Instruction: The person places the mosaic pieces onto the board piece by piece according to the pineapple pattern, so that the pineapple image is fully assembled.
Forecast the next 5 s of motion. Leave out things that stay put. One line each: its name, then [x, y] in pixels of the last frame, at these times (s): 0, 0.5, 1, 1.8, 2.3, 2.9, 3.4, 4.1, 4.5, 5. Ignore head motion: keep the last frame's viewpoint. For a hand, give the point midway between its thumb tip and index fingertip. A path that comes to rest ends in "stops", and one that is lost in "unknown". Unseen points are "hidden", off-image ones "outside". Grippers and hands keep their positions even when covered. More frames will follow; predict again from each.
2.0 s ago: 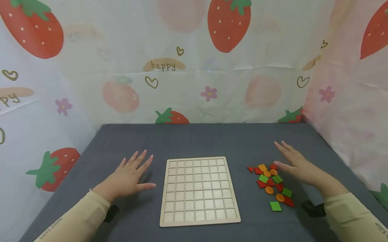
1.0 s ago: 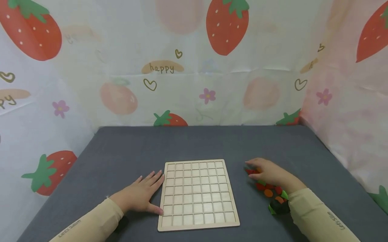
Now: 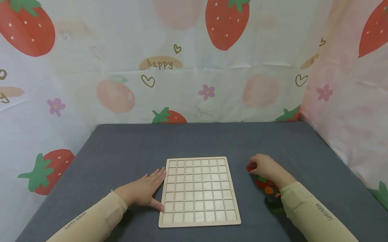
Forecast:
red triangle mosaic piece: [249, 168] [250, 170] [244, 174] [241, 175] [236, 170] [214, 164] [198, 162] stops
right hand: [243, 168] [243, 169] [240, 171] [236, 171] [231, 165] [212, 160] [197, 158] stops

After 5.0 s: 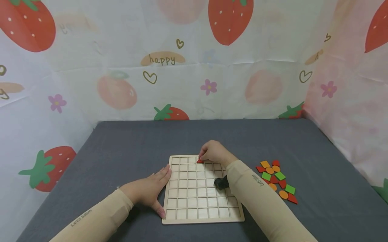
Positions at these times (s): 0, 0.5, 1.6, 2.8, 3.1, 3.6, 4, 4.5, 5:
right hand: [197, 156] [207, 150] [261, 151] [268, 161] stops

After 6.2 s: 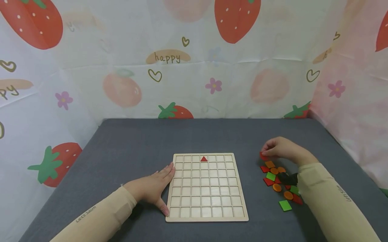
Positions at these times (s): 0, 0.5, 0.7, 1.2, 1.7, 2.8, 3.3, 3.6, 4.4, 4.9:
red quarter-circle mosaic piece: [264, 156] [244, 154] [236, 154] [218, 159] [205, 162] [197, 164] stops
right hand: [255, 152] [236, 150] [229, 150] [214, 155] [202, 158] [195, 159] [194, 161] [195, 161] [198, 157] [215, 148]

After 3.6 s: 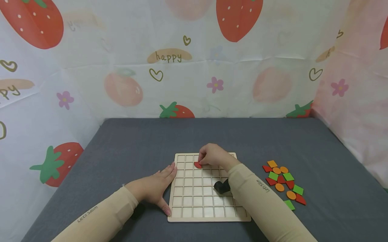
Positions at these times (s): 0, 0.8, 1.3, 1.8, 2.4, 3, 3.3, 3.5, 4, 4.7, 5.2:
orange square mosaic piece: [272, 163] [272, 163] [272, 163] [272, 163] [272, 163] [272, 164] [273, 165] [274, 165] [272, 161] [242, 156] [217, 158]
right hand: [197, 161] [199, 157] [216, 148] [243, 147] [260, 153] [264, 161] [265, 162] [265, 163] [264, 159] [236, 152] [214, 153]

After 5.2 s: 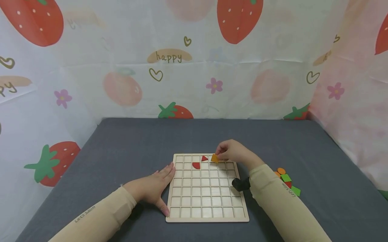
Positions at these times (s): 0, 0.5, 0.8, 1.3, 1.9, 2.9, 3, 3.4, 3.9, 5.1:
orange square mosaic piece: [215, 159] [206, 163] stops
right hand: [213, 154] [204, 158] [204, 158] [201, 157] [199, 157] [201, 156] [202, 156] [202, 160] [205, 158] [207, 159]

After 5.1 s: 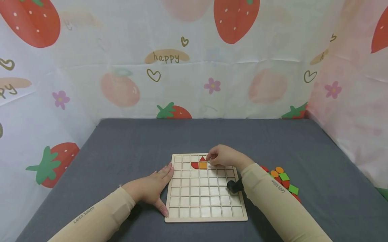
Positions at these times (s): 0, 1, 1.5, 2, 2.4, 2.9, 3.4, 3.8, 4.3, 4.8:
red quarter-circle mosaic piece: [264, 169] [264, 169] [264, 169] [261, 169] [257, 169] [257, 170] [253, 165] [243, 163] [229, 162] [216, 162]
right hand: [205, 159] [241, 154] [254, 163] [256, 166] [252, 166] [252, 168] [247, 163] [238, 161] [225, 160] [213, 160]

